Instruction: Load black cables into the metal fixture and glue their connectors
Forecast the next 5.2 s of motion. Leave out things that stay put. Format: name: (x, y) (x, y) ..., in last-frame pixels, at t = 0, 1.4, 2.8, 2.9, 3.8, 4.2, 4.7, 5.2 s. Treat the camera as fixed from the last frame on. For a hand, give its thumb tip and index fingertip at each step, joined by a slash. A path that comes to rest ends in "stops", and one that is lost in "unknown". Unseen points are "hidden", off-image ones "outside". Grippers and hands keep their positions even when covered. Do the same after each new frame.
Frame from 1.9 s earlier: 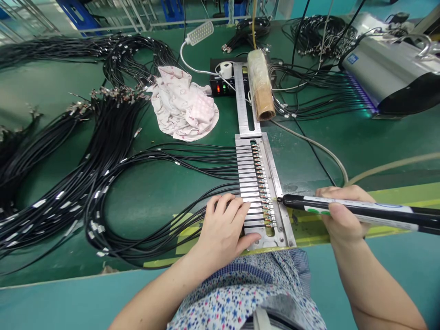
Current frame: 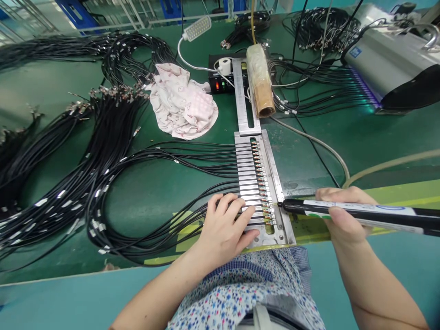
left hand: (257, 229)/(255, 209) (256, 228)/(254, 209) (256, 228)/(255, 213) (256, 228)/(255, 213) (255, 228)/(255, 213) (255, 228)/(256, 213) (256, 230)/(256, 221) (257, 230)/(256, 221)
right hand: (327, 209)/(327, 202) (329, 211)/(329, 203) (331, 213)/(329, 205) (330, 213)/(328, 206) (331, 214)/(327, 207) (332, 214)/(328, 207) (337, 217)/(333, 210) (333, 217)/(330, 211)

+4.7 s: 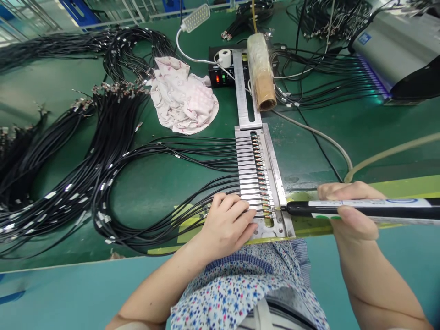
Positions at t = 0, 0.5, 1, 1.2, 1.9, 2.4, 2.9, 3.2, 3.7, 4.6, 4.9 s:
black glue dispenser pen with hose: (366, 209) (364, 211) (362, 210) (361, 210) (367, 214) (365, 215) (364, 214) (364, 214) (378, 209) (422, 204) (385, 210)
left hand: (255, 223)/(255, 214) (256, 223)/(256, 214) (256, 223)/(255, 214) (256, 223)/(255, 214) (258, 232)/(260, 222) (259, 232)/(258, 221) (259, 232)/(258, 221) (259, 231)/(258, 222) (259, 231)/(259, 222) (249, 240)/(249, 226) (254, 235)/(253, 222)
right hand: (338, 210)/(333, 203) (333, 210)/(330, 203) (335, 212)/(331, 205) (335, 212)/(329, 206) (340, 214)/(335, 207) (336, 215)/(329, 206) (335, 216)/(331, 210) (336, 218)/(331, 211) (355, 203)/(348, 198) (374, 177)/(356, 178) (341, 193)/(332, 192)

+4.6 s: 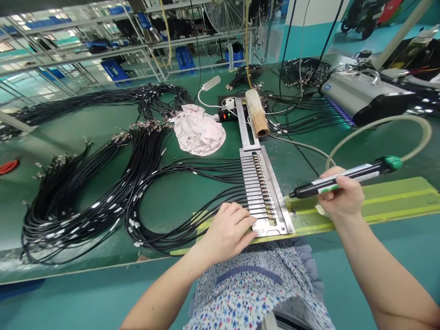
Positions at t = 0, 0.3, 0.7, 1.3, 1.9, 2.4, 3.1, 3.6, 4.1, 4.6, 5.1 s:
black glue dispenser pen with hose: (342, 179) (333, 189) (333, 189) (338, 189) (329, 135) (321, 134) (279, 146) (274, 142) (273, 129) stops
slotted metal fixture with hinged lid: (265, 190) (262, 190) (262, 189) (263, 192) (260, 183) (260, 183) (260, 183) (260, 183) (260, 183) (262, 186) (259, 181)
taped cardboard tube: (256, 113) (256, 113) (256, 113) (256, 113) (256, 113) (256, 113) (257, 106) (257, 104) (258, 103) (256, 100) (260, 94)
left hand: (257, 232)/(256, 223) (260, 230)/(259, 222) (261, 230)/(259, 222) (261, 230)/(260, 222) (212, 155)/(212, 154) (239, 135)/(240, 136) (266, 110)/(250, 103) (264, 111)/(250, 102) (263, 108)/(250, 101) (247, 125)/(245, 127) (247, 121)/(245, 123)
right hand: (336, 175)/(326, 177) (320, 190)/(315, 190) (314, 192)/(311, 191) (326, 189)/(318, 191) (330, 136)/(327, 131) (306, 135)/(304, 125) (281, 141)/(271, 141) (277, 138)/(267, 130) (305, 160)/(293, 163) (259, 117)/(261, 109) (263, 112)/(267, 104)

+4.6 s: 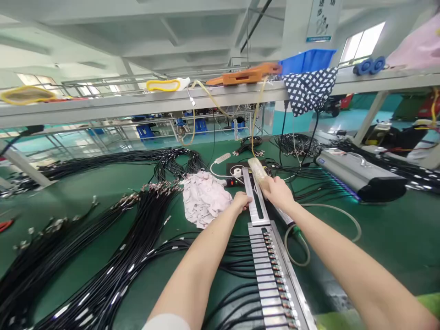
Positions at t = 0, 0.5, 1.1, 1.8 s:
slotted metal fixture with hinged lid: (275, 275) (272, 267) (289, 292) (274, 278)
left hand: (253, 195)/(251, 195) (253, 191)/(251, 192) (260, 247)/(273, 248) outside
right hand: (265, 191)/(266, 183) (267, 185)/(271, 177) (284, 218)/(277, 215) outside

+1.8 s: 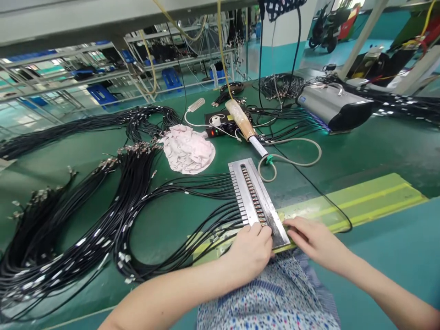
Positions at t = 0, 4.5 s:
silver UV curing lamp: (335, 108) outside
right hand: (290, 232)/(282, 228) outside

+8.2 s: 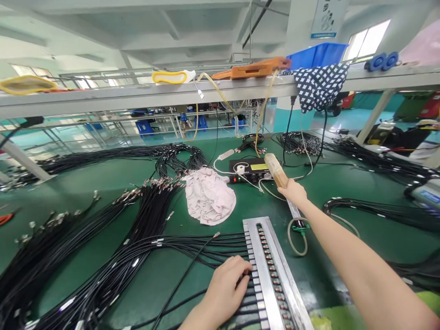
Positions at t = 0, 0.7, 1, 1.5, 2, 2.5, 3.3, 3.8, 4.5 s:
slotted metal fixture with hinged lid: (272, 273) (272, 273) (274, 287) (274, 288) (271, 275) (277, 251) (276, 287) (278, 292) (278, 286)
looped bundle of black cables: (168, 244) (165, 245) (160, 244) (160, 243) (163, 243) (166, 245) (164, 243) (160, 242) (147, 250)
left hand: (244, 276)/(254, 274) (235, 259)/(242, 249) (243, 251)/(239, 233) (243, 254)/(237, 234) (246, 255)/(242, 231) (248, 256)/(244, 231) (237, 251)/(239, 243) (248, 238)/(237, 241) (237, 234)/(227, 246)
right hand: (280, 187)/(287, 185) (287, 231)/(280, 225) outside outside (261, 145)/(266, 144) (248, 164)/(249, 159) (277, 295)/(283, 250) (272, 297)/(281, 248) (272, 296)/(282, 247)

